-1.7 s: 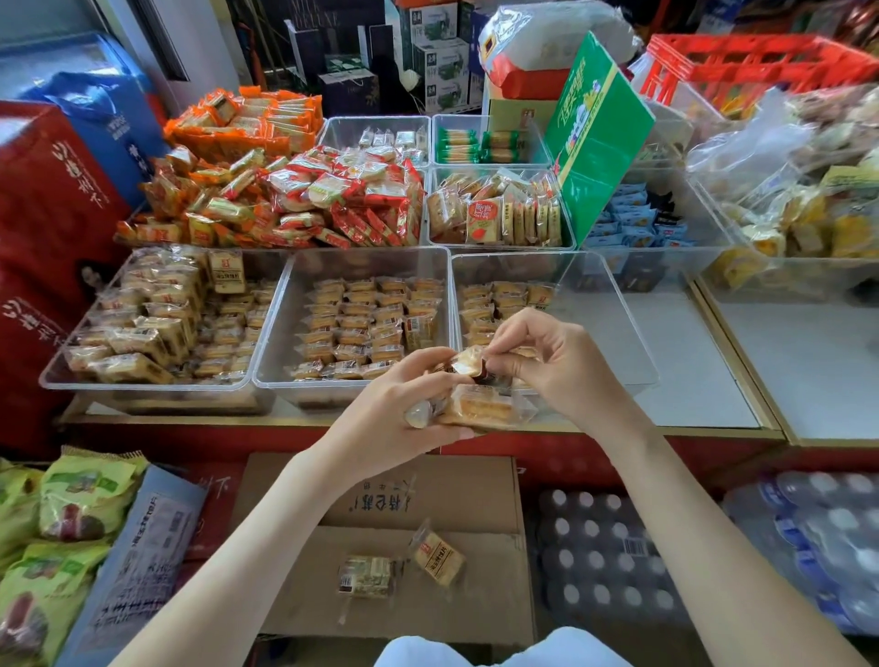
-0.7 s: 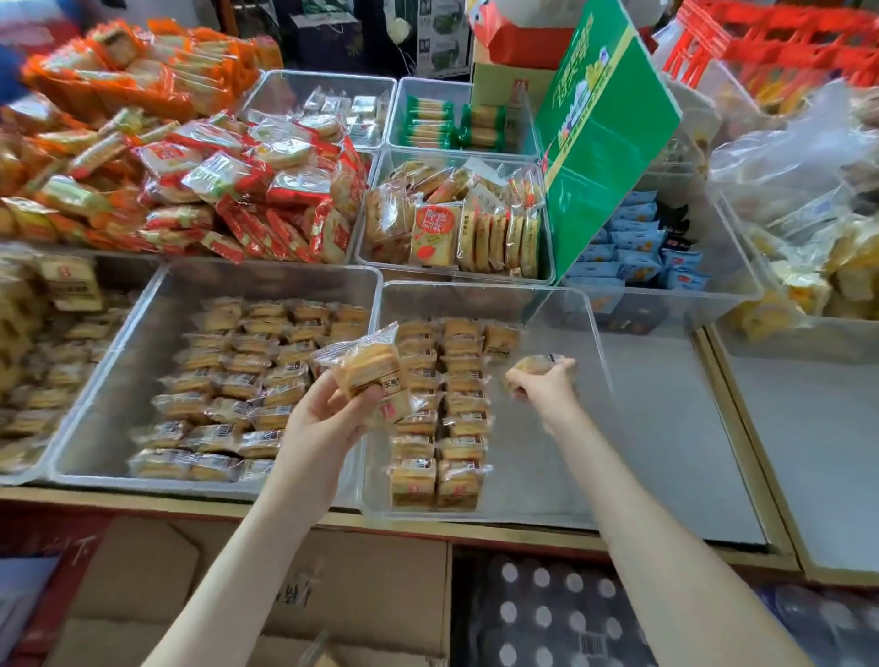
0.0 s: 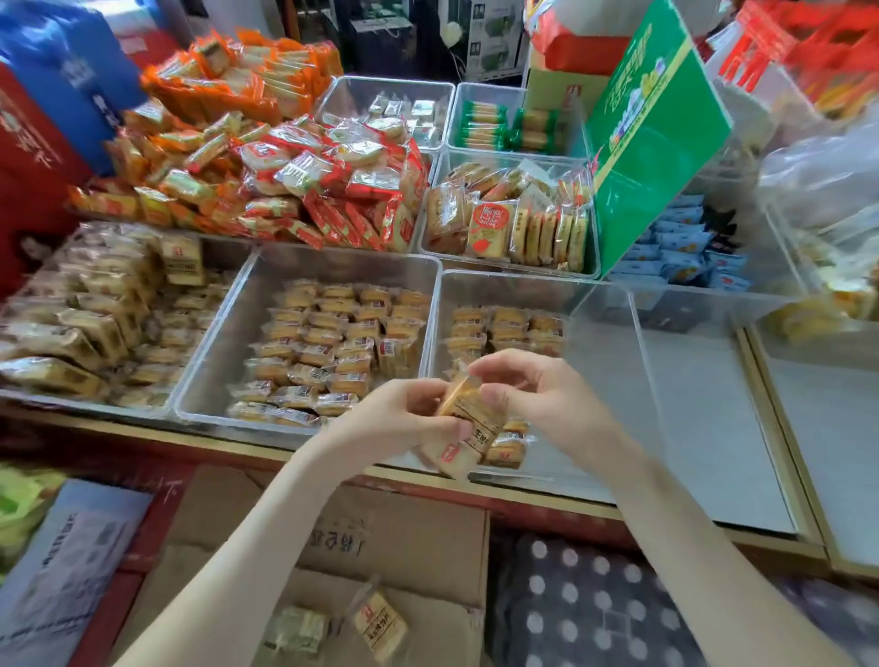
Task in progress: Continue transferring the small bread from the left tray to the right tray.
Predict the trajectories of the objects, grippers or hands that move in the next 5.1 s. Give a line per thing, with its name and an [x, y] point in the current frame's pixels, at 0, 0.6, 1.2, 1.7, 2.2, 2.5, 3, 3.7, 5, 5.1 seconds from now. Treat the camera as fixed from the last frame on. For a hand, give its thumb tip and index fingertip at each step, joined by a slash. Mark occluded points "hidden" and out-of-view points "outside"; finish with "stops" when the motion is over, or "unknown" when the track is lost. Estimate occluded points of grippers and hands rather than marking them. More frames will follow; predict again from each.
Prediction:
wrapped small bread packet: [464, 424] [367, 430] [348, 434] [363, 420] [491, 443] [529, 420] [573, 358] [552, 357] stops
wrapped small bread packet: [397, 358] [397, 358] [397, 358] [397, 358] [397, 358] [397, 358] [397, 358] [397, 358] [338, 348] [312, 369]
wrapped small bread packet: hidden hidden hidden hidden hidden hidden hidden hidden [312, 327] [286, 346]
left hand: [468, 427]/[475, 410] [313, 417]/[336, 404] [262, 419]/[272, 436] [359, 446]/[372, 397] [470, 473]/[490, 413] [493, 454]/[517, 408] [542, 377]/[540, 342] [475, 363]/[467, 326] [332, 399]/[297, 322] [317, 390]/[284, 335]
right hand: [477, 389]/[463, 372] [423, 415]/[412, 430] [408, 435]/[405, 436] [395, 471]/[370, 440] [535, 437]/[528, 413] [565, 408]/[564, 399] [563, 379]/[574, 353] [541, 349]/[585, 291] [293, 371]/[336, 299] [231, 390]/[285, 317]

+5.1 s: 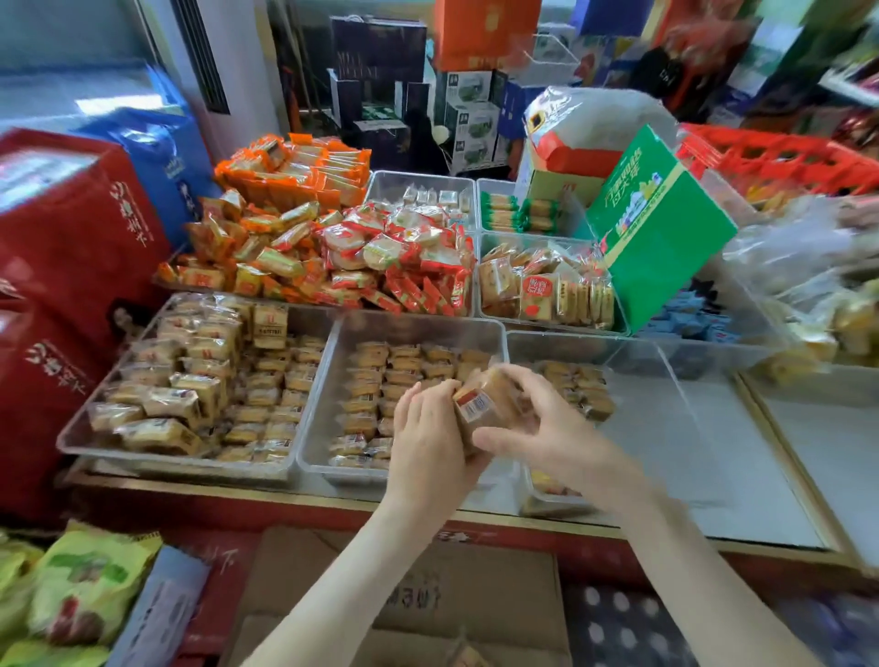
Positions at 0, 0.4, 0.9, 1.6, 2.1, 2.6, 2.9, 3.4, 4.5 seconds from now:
wrapped small bread packet: [492, 410] [522, 483] [584, 511] [570, 528] [535, 544] [533, 563] [532, 532] [507, 447] [629, 489]
wrapped small bread packet: [477, 392] [483, 480] [486, 520] [524, 521] [505, 534] [492, 533] [490, 511] [484, 470] [539, 487]
left hand: [492, 428]/[456, 384] [526, 496]/[533, 471] [492, 538]/[478, 484] [544, 529]/[525, 507] [564, 568]/[511, 504] [521, 573]/[507, 519] [526, 542]/[499, 504] [524, 469]/[518, 448] [529, 479]/[529, 464]
right hand: [462, 425]/[481, 369] [542, 484]/[508, 466] [586, 517]/[580, 472] [562, 469]/[589, 440] [538, 522]/[521, 472] [545, 518]/[536, 513] [550, 476]/[549, 474] [542, 490]/[542, 479] [668, 473]/[604, 447]

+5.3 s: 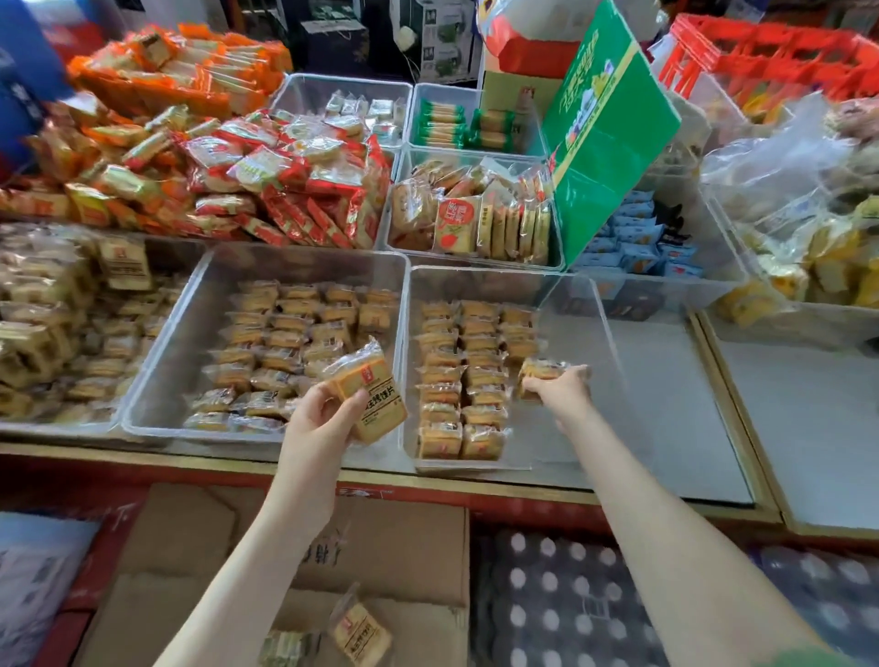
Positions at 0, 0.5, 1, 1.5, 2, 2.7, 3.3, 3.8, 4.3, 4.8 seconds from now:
wrapped small bread packet: [545, 375] [533, 369] [521, 363] stops
wrapped small bread packet: [368, 393] [415, 448] [402, 434] [328, 502] [412, 455] [470, 442] [547, 383] [537, 383] [527, 383] [527, 383]
wrapped small bread packet: [375, 319] [375, 319] [375, 319] [375, 319] [375, 319] [375, 319] [375, 319] [375, 319] [363, 314] [347, 307]
wrapped small bread packet: [379, 297] [379, 297] [379, 297] [379, 297] [379, 297] [379, 297] [379, 297] [379, 297] [366, 294] [350, 290]
left hand: [363, 388]/[365, 375] [419, 432]/[429, 415] [324, 396]/[359, 408] [254, 526]/[262, 504] [358, 479]/[329, 394] [449, 450]/[467, 433] [468, 397]/[469, 349] [335, 370]/[311, 338] [290, 355]/[285, 311] [300, 332]/[291, 297]
right hand: [521, 382]/[566, 368] [472, 364]/[470, 328] [457, 415]/[443, 411] [405, 468]/[408, 480] [483, 437]/[471, 445] [526, 429]/[519, 417] [544, 393]/[544, 376] [496, 356]/[497, 300] [373, 331]/[366, 279] [357, 318]/[351, 272]

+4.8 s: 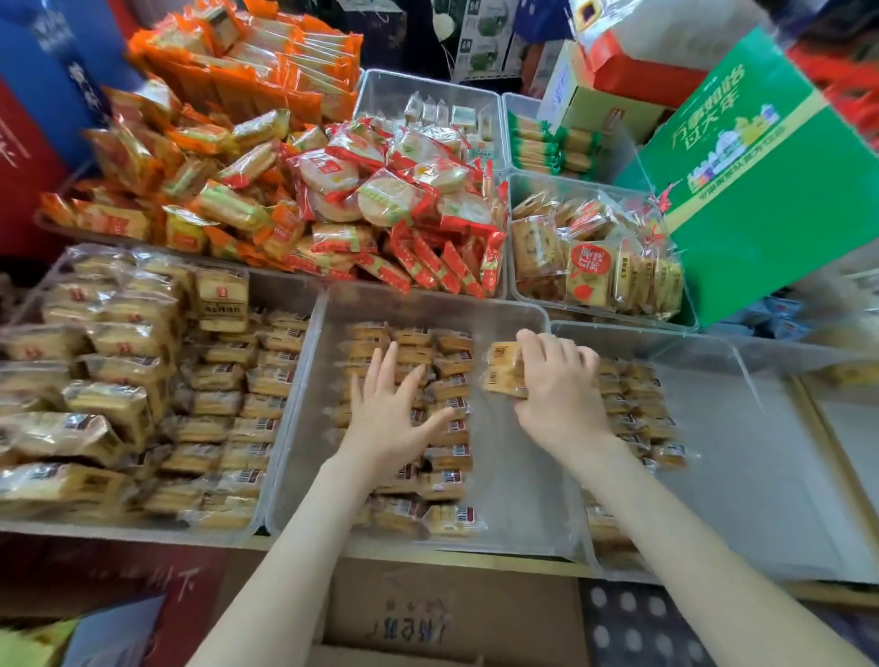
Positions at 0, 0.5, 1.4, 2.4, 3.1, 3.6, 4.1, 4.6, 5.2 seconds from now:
wrapped small bread packet: [505, 377] [594, 460] outside outside outside [803, 534] [673, 481] hidden hidden
wrapped small bread packet: [504, 355] [556, 438] [626, 584] outside outside [692, 593] [658, 536] [781, 591] outside
left hand: [457, 407]/[426, 355] [590, 491]/[534, 451] [659, 603]/[625, 577] outside outside/[676, 629] [708, 602]/[679, 551] [689, 553]/[638, 518] [817, 609]/[733, 535] [663, 616]/[668, 661]
right hand: [520, 392]/[515, 338] [588, 424]/[591, 395] [802, 615]/[777, 570] outside outside/[800, 635] [778, 548]/[774, 499] [673, 493]/[682, 458] [769, 535]/[751, 528] [841, 617]/outside

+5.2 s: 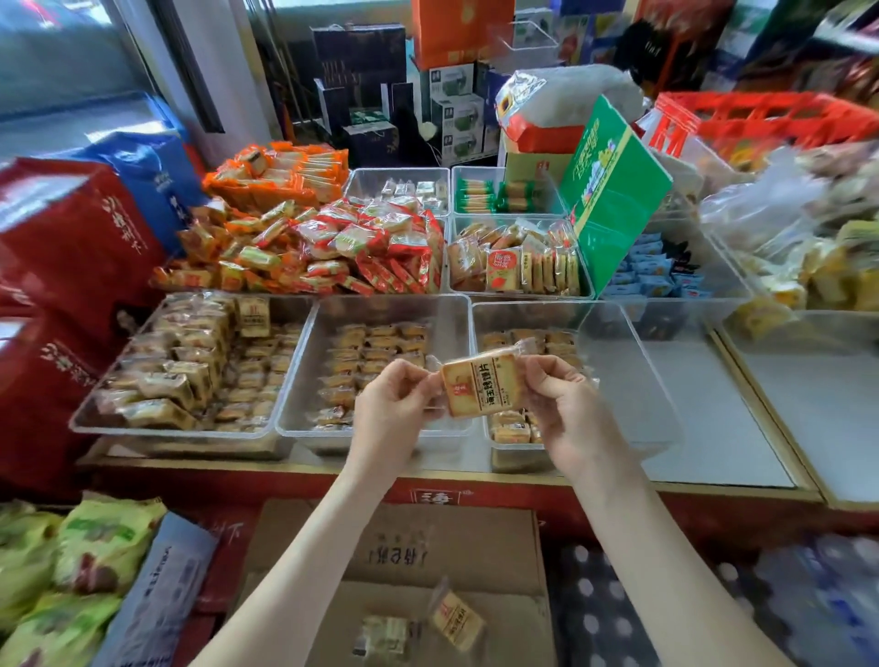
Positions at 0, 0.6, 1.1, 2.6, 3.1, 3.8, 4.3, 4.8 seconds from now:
wrapped small bread packet: [481, 384] [431, 398] [492, 445] [577, 419] stops
wrapped small bread packet: [402, 436] [402, 436] [402, 436] [402, 436] [402, 436] [400, 427] [401, 361] [455, 374]
wrapped small bread packet: [398, 420] [398, 420] [398, 420] [398, 420] [398, 420] [401, 413] [394, 354] [414, 369]
left hand: [435, 374]/[434, 389] [436, 392]/[447, 396] [476, 456]/[489, 423] [468, 372]/[457, 354] [332, 403]/[328, 403] [324, 407]/[322, 408] [390, 358]/[412, 357] [463, 403]/[429, 377]
right hand: [521, 363]/[518, 364] [433, 437]/[437, 432] [508, 399]/[493, 399] [554, 407]/[585, 338] [403, 430]/[381, 398] [401, 433]/[387, 398] [403, 350]/[406, 314] [428, 357]/[456, 342]

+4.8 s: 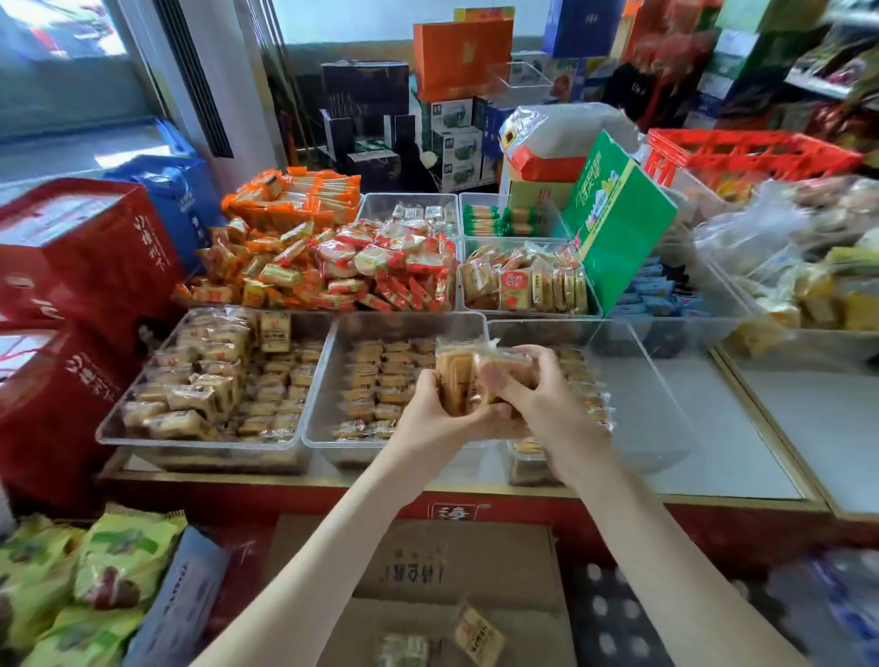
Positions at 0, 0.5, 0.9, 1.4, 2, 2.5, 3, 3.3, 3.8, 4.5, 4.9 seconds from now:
wrapped small bread packet: [503, 378] [508, 433] [506, 418] [534, 382] [551, 381] [558, 386] [622, 419] [600, 444] stops
wrapped small bread packet: [459, 375] [469, 410] [458, 401] [446, 407] [472, 421] [475, 410] [526, 411] [516, 408] [547, 408] [452, 405] [428, 412]
left hand: [509, 406]/[472, 384] [508, 439]/[484, 411] [493, 423]/[460, 406] [443, 393]/[481, 396] [476, 420]/[503, 409] [485, 408]/[506, 396] [524, 410]/[530, 403] [520, 406]/[526, 398] [553, 412]/[548, 399] [411, 403]/[405, 414] [385, 407]/[379, 413]
right hand: [480, 362]/[497, 351] [520, 363]/[517, 388] [496, 401]/[486, 398] [534, 378]/[509, 356] [543, 382]/[522, 358] [560, 393]/[536, 370] [605, 425]/[636, 404] [587, 453]/[619, 412] [569, 375]/[557, 372] [487, 388]/[484, 388] [470, 394]/[466, 395]

